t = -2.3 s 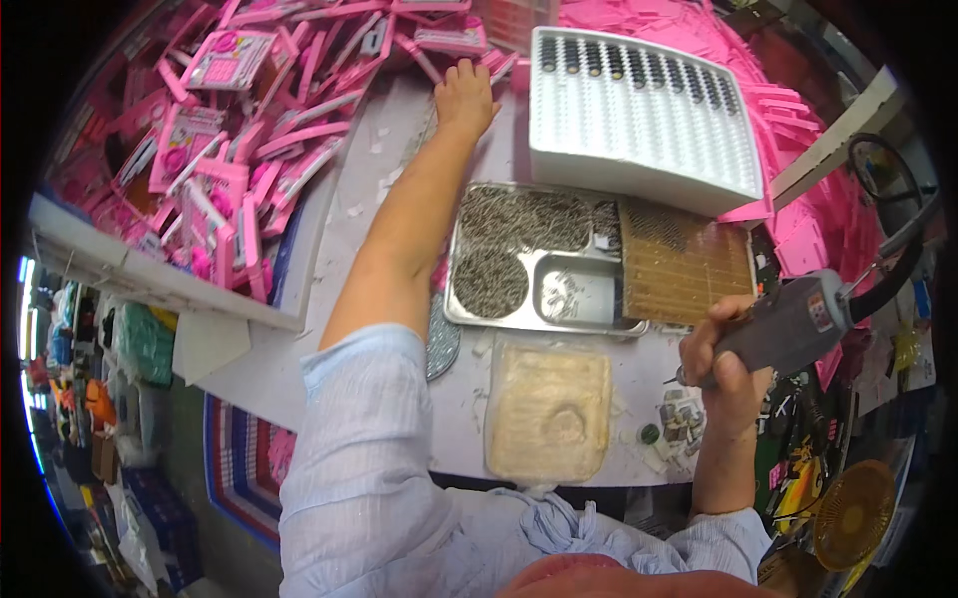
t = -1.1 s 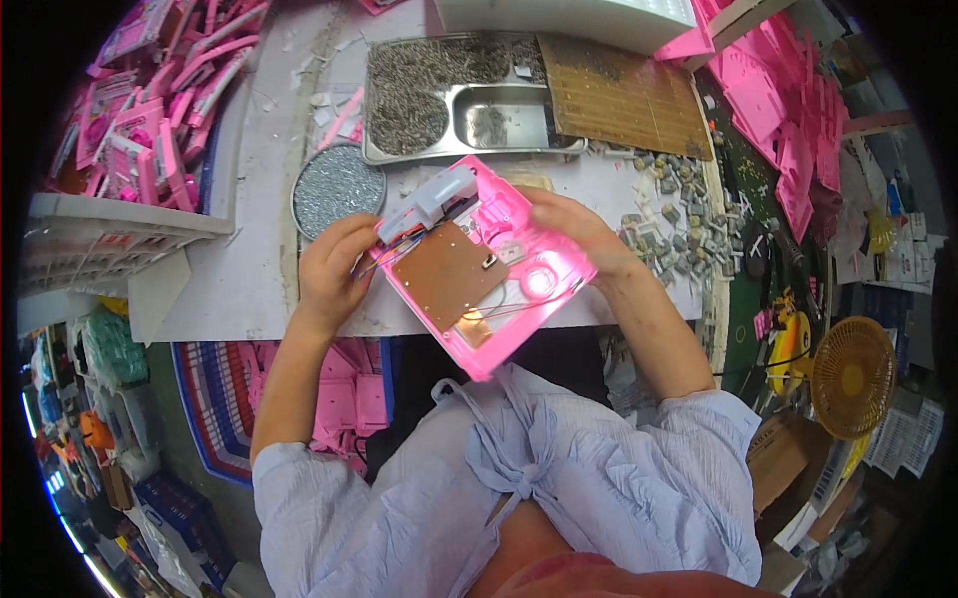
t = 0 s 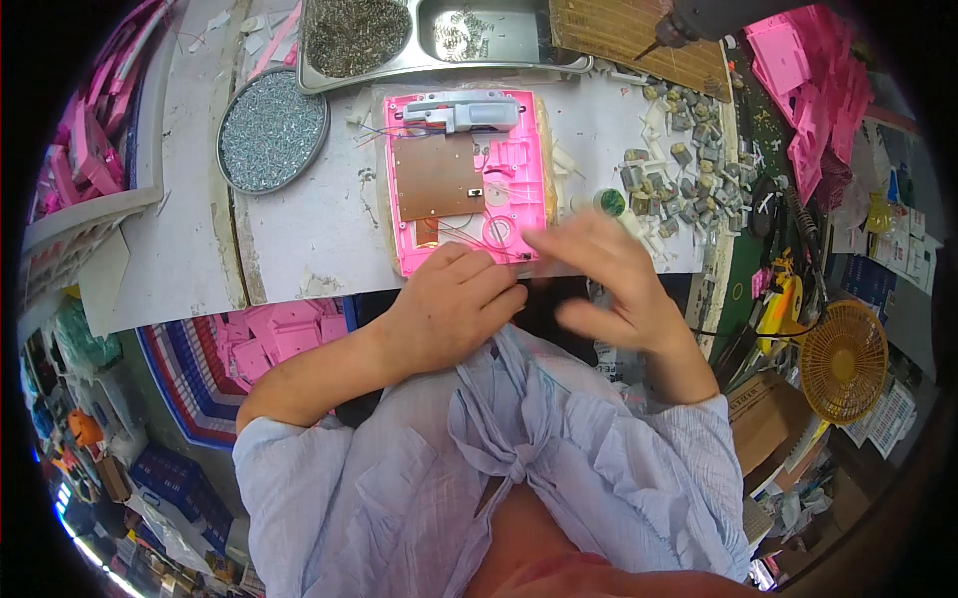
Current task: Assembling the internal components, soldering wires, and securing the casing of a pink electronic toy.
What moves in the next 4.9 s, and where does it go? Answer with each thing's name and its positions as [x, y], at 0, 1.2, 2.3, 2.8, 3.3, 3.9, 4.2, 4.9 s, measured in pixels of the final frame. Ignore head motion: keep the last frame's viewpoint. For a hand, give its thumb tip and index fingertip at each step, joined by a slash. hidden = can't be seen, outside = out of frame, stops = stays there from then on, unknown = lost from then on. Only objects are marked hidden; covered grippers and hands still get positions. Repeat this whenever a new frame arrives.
left hand: [500, 315]/[522, 292] [421, 285]/[416, 269] [421, 288]/[415, 273] [415, 282]/[413, 262] [406, 283]/[407, 263] [450, 74]/[444, 64] [495, 23]/[492, 16] [477, 26]/[469, 11]
right hand: [547, 334]/[516, 263] outside unknown

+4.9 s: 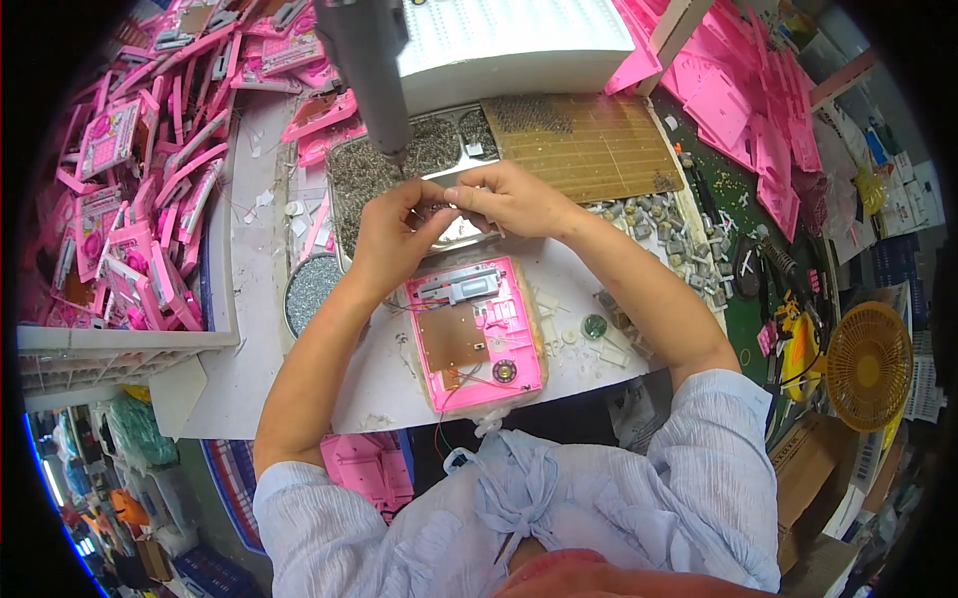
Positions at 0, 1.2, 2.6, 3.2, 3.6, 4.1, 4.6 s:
white plastic latch: hidden [488, 263] [605, 348] [593, 343] [560, 341] [507, 342] hidden
left hand: [453, 212]/[444, 199] [447, 259]/[443, 247] [502, 344]/[503, 327] [494, 341]/[489, 332] [487, 335]/[484, 327] [473, 332]/[473, 327] [489, 361]/[495, 350]
right hand: [443, 194]/[459, 217] [456, 228]/[460, 259] [617, 356]/[592, 338] [600, 352]/[582, 334] [568, 353]/[564, 327] [531, 345]/[515, 327] [523, 357]/[513, 340]

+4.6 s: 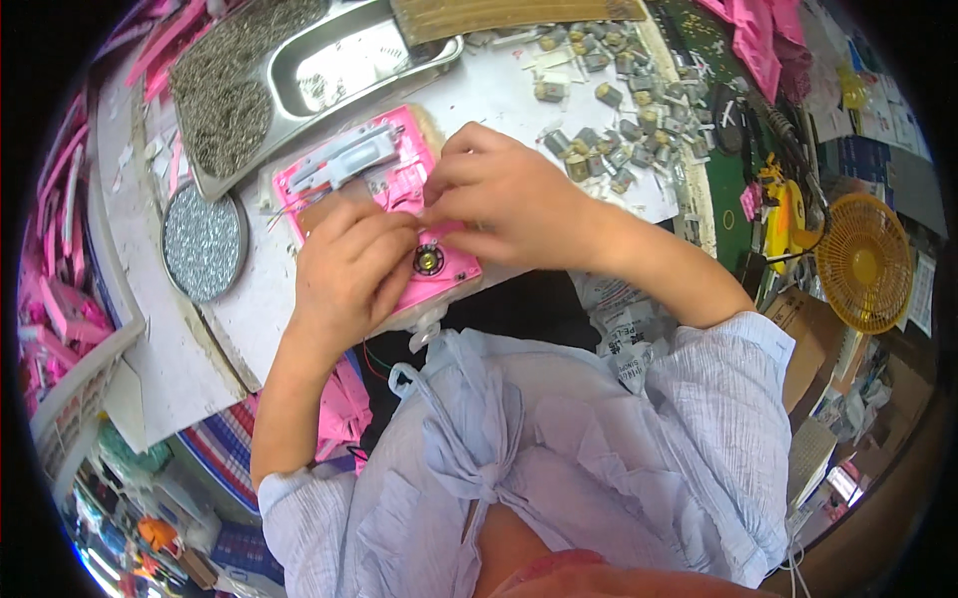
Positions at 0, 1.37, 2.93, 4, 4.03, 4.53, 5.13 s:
small gray motor: hidden [596, 170] [554, 168] [450, 228] [451, 228] [458, 263] [453, 215]
left hand: [407, 252]/[410, 237] outside [407, 2]/[413, 3] [435, 265]/[411, 231] [434, 266]/[410, 232] [426, 275]/[415, 265] [333, 221]/[301, 199]
right hand: [452, 237]/[433, 218] [615, 210]/[618, 161] [568, 190]/[549, 157] [456, 260]/[429, 204] [458, 261]/[430, 205] [475, 273]/[441, 249] [475, 229]/[455, 204]

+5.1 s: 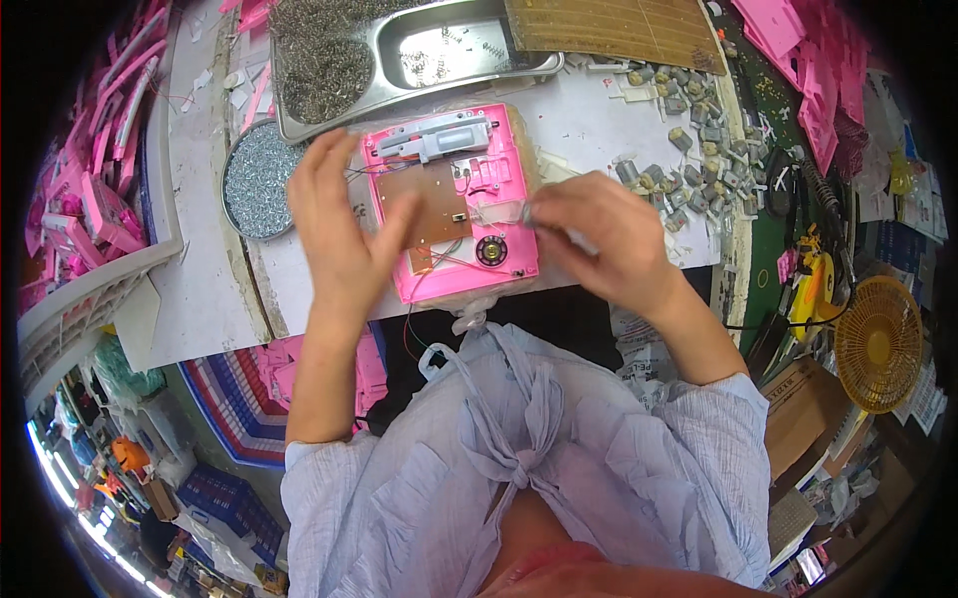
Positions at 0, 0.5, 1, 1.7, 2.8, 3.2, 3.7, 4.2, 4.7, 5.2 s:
small gray motor: [528, 214] [500, 170] hidden hidden [493, 170] stops
black soldering iron: hidden hidden hidden hidden hidden [833, 270] [800, 260] [528, 158] [511, 149] [510, 149]
left hand: [411, 192]/[387, 162] [429, 234]/[421, 229] [402, 225]/[396, 221] [455, 182]/[460, 153] [472, 177]/[467, 165] [479, 213]/[485, 198] [465, 175]/[462, 167] [450, 195]/[449, 189] [457, 201]/[453, 190] [462, 201]/[457, 189]
right hand: [544, 232]/[536, 204] [512, 178]/[504, 150] [454, 184]/[443, 170] [493, 171]/[487, 158] [684, 185]/[694, 174] [842, 272]/[834, 251] [830, 306]/[817, 260] [509, 191]/[498, 140] [513, 167]/[476, 136] [508, 173]/[480, 135]

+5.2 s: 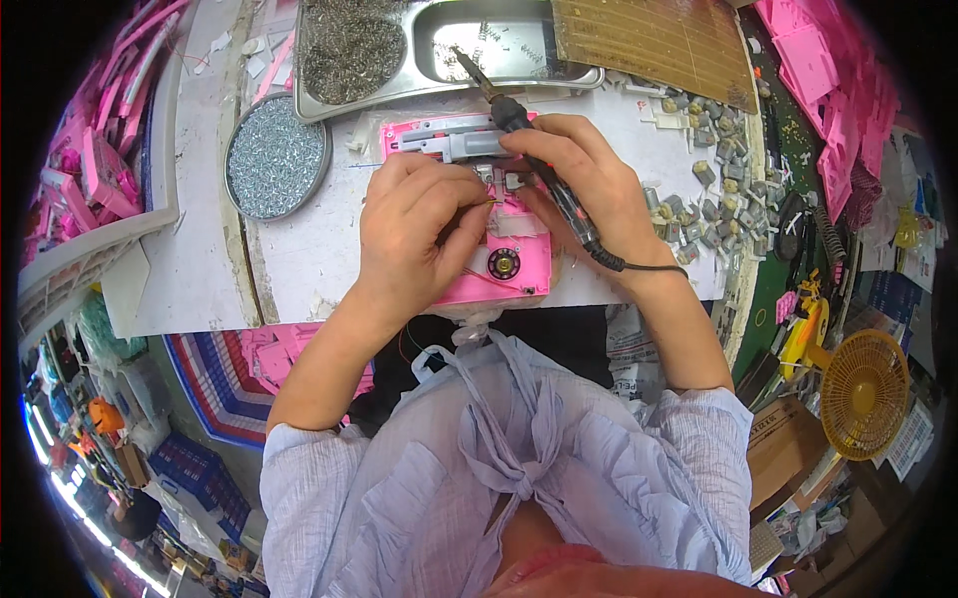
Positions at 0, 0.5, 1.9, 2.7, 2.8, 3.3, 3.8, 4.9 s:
black soldering iron: [539, 161] [653, 278] [638, 274] [657, 268] [654, 266] [648, 271] [640, 275] [648, 283]
left hand: [480, 208]/[478, 196] [508, 197]/[505, 187] [505, 197]/[503, 182] [505, 196]/[503, 183] [505, 193]/[503, 179] [507, 193]/[503, 181] stops
right hand: [532, 186]/[511, 143] [627, 273]/[648, 243] [603, 267]/[618, 242] [626, 261]/[644, 233] [620, 259]/[641, 232] [613, 265]/[632, 239] [606, 268]/[624, 243] [620, 270]/[636, 252]

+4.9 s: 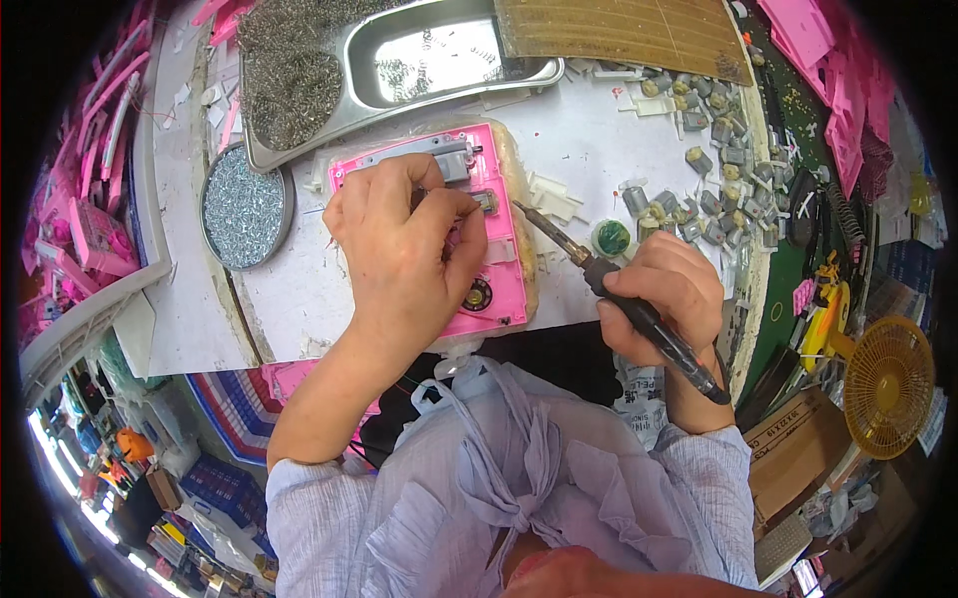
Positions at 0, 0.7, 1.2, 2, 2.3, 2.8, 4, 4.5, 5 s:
black soldering iron: [633, 305] [629, 299] [613, 286] [632, 300] [633, 302] [639, 298] [614, 289] [464, 166] [455, 160]
left hand: [470, 222]/[463, 212] [468, 221]/[462, 208] [472, 212]/[466, 203] [476, 212]/[468, 203] [476, 213]/[469, 204] [477, 211]/[469, 204] [339, 229]/[332, 216] [407, 192]/[410, 176] [394, 186]/[404, 177]
right hand: [602, 290]/[615, 272] [593, 284]/[604, 268] [578, 275]/[587, 256] [600, 284]/[610, 275] [598, 283]/[612, 274] [605, 282]/[621, 270] [572, 271]/[592, 236] [419, 188]/[394, 107] [411, 176]/[379, 105]

